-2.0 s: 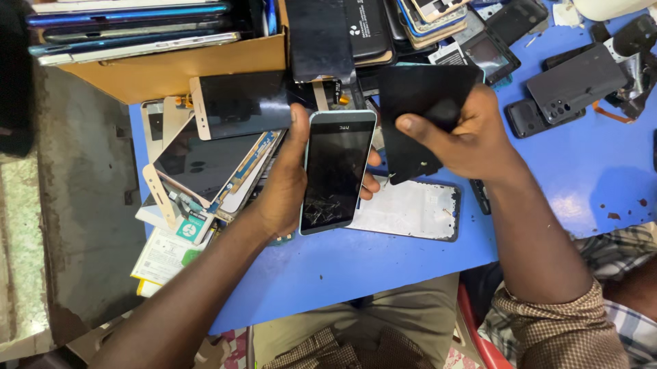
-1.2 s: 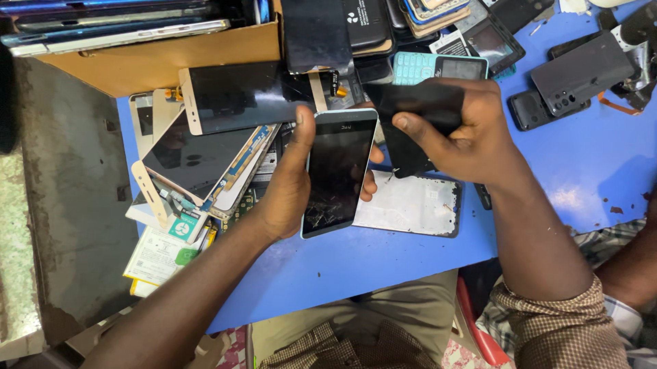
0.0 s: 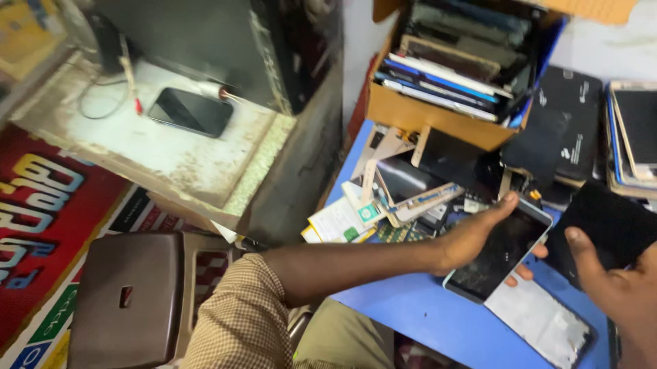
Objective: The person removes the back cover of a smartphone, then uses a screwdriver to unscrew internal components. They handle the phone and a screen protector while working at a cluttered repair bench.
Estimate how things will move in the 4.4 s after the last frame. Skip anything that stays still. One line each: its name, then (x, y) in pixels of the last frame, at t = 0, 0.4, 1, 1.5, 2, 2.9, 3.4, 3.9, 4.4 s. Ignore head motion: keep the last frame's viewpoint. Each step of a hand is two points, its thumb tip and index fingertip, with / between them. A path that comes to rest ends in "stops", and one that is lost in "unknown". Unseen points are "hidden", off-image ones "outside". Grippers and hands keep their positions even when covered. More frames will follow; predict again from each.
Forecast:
HTC smartphone with light blue rim: (499, 249) (464, 239) (448, 245) (448, 242) (447, 243) (455, 235) (441, 233) (448, 237) (460, 260)
black screen protector sheet with gold print: (604, 231) (548, 209) (548, 196) (544, 218) (542, 199) (553, 204) (563, 202) (574, 205) (535, 202)
left hand: (509, 190)/(542, 226) (468, 181)/(502, 215) (435, 190)/(483, 214) (436, 186)/(485, 208) (456, 206)/(479, 224) (484, 239)/(494, 205) (474, 229)/(462, 183) (464, 217)/(479, 206) (483, 271)/(492, 236)
right hand: (571, 234)/(591, 233) (531, 209)/(555, 183) (536, 201)/(599, 138) (549, 192)/(575, 163) (572, 192)/(594, 171) (584, 194)/(608, 176) (591, 199)/(613, 172) (589, 196)/(629, 156) (556, 189)/(558, 181)

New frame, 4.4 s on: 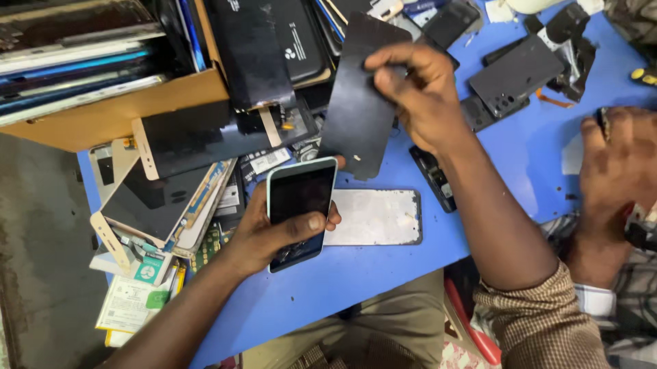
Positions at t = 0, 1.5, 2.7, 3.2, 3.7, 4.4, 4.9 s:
HTC smartphone with light blue rim: (301, 213) (273, 198) (289, 202) (292, 201) (291, 203) stops
black screen protector sheet with gold print: (362, 97) (323, 64) (347, 90) (347, 103) (346, 104) (348, 106) (348, 112)
left hand: (321, 219)/(332, 161) (292, 198)/(302, 131) (234, 150)/(321, 153) (235, 151)/(321, 164) (238, 150)/(322, 161) (237, 154)/(321, 161) (238, 154)/(320, 166)
right hand: (375, 72)/(375, 61) (375, 66)/(375, 51) (362, 107)/(364, 78) (355, 108)/(351, 86) (356, 109)/(353, 87) (354, 109)/(356, 91) (357, 115)/(359, 99)

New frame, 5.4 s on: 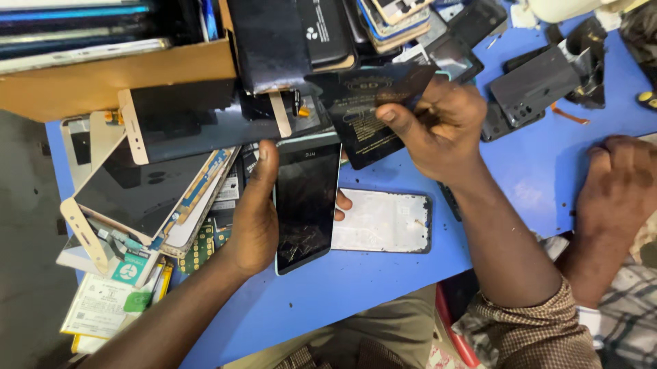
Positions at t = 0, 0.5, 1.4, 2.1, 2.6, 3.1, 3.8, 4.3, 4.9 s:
black screen protector sheet with gold print: (372, 110) (365, 118) (341, 112) (352, 106) (336, 110) (350, 94) (420, 90) (373, 114) (353, 105)
left hand: (260, 141)/(341, 159) (258, 140)/(344, 161) (331, 173)/(339, 177) (314, 184)/(315, 160) (311, 180)/(320, 149) (318, 170)/(319, 136) (315, 172)/(327, 132) (250, 133)/(326, 137) (256, 136)/(330, 137)
right hand: (383, 111)/(387, 96) (380, 114)/(386, 100) (362, 124)/(377, 102) (380, 123)/(386, 102) (353, 137)/(342, 106) (363, 117)/(352, 74) (368, 117)/(378, 94) (357, 125)/(352, 121) (345, 127)/(346, 129)

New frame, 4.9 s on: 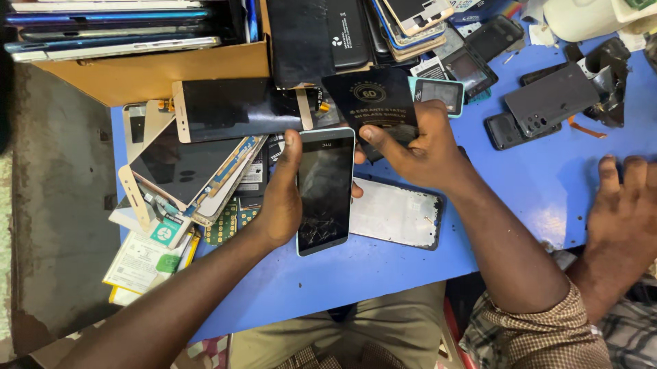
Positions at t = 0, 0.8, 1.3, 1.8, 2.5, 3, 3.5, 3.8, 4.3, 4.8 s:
HTC smartphone with light blue rim: (324, 191) (326, 187) (326, 192) (327, 195) (338, 199) (329, 189) (335, 176) (355, 152) (349, 114) (353, 111)
black screen protector sheet with gold print: (374, 111) (356, 109) (381, 122) (375, 120) (363, 114) (380, 104) (409, 85) (446, 60) (471, 49) (483, 50)
left hand: (286, 131)/(350, 139) (291, 124)/(357, 139) (293, 132)/(345, 132) (294, 132)/(347, 134) (318, 147)/(346, 131) (296, 125)/(345, 118) (297, 122)/(354, 116) (326, 153)/(362, 126) (308, 154)/(327, 98) (287, 141)/(324, 98)
right hand: (365, 130)/(365, 132) (369, 128)/(367, 124) (363, 147)/(369, 129) (363, 141)/(369, 131) (365, 140)/(368, 126) (367, 131)/(370, 128) (375, 123)/(383, 107) (397, 99)/(408, 81) (418, 82)/(424, 71) (420, 90)/(432, 67)

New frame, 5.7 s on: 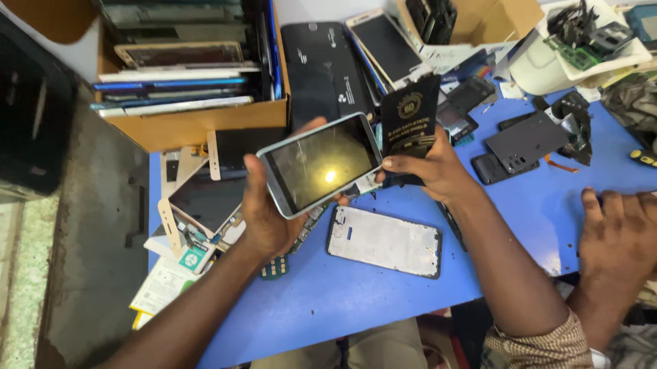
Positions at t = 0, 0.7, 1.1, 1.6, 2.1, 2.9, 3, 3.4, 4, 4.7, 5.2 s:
HTC smartphone with light blue rim: (320, 165) (287, 173) (286, 170) (296, 175) (297, 172) (329, 191) (343, 189) (347, 229) (341, 220) (339, 225) (340, 227)
black screen protector sheet with gold print: (410, 128) (395, 148) (387, 148) (384, 148) (388, 145) (413, 125) (429, 117) (400, 145) (403, 155) (372, 183) (368, 178)
left hand: (250, 161)/(323, 129) (292, 172)/(318, 150) (289, 171)/(316, 149) (318, 195)/(323, 150) (327, 198)/(323, 157) (373, 235)/(352, 146) (359, 227)/(353, 147) (340, 180)/(379, 198) (330, 165)/(376, 195) (331, 174)/(373, 195) (331, 179)/(369, 196)
right hand: (386, 167)/(383, 142) (380, 174)/(369, 160) (373, 173)/(366, 158) (371, 172)/(368, 161) (371, 169)/(369, 161) (389, 152)/(392, 140) (406, 148)/(409, 133) (386, 173)/(385, 161) (390, 179)/(390, 166) (385, 187)/(371, 170) (382, 187)/(372, 170)

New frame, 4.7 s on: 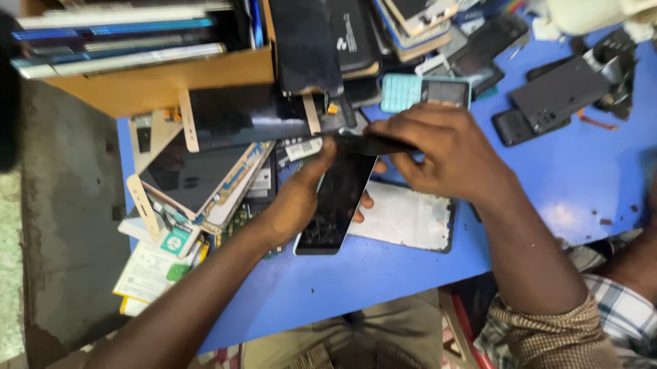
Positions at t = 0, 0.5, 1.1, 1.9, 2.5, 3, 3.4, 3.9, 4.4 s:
HTC smartphone with light blue rim: (337, 195) (339, 195) (337, 195) (321, 175) (277, 150) (283, 153) stops
black screen protector sheet with gold print: (375, 144) (370, 138) (363, 139) (426, 96) (402, 100) (416, 156) (415, 163) (411, 159) (417, 167)
left hand: (326, 135)/(375, 157) (326, 141)/(371, 157) (328, 139)/(376, 151) (282, 116)/(345, 122) (262, 120)/(290, 93) (271, 133)/(287, 96) (275, 133)/(286, 95) (286, 142)/(277, 93) (289, 144)/(279, 97)
right hand: (390, 148)/(374, 128) (386, 148)/(375, 128) (377, 142)/(370, 122) (410, 113)/(403, 96) (352, 163)/(353, 145) (353, 150)/(369, 139) (355, 151)/(369, 142) (353, 146)/(365, 137) (355, 150)/(369, 141)

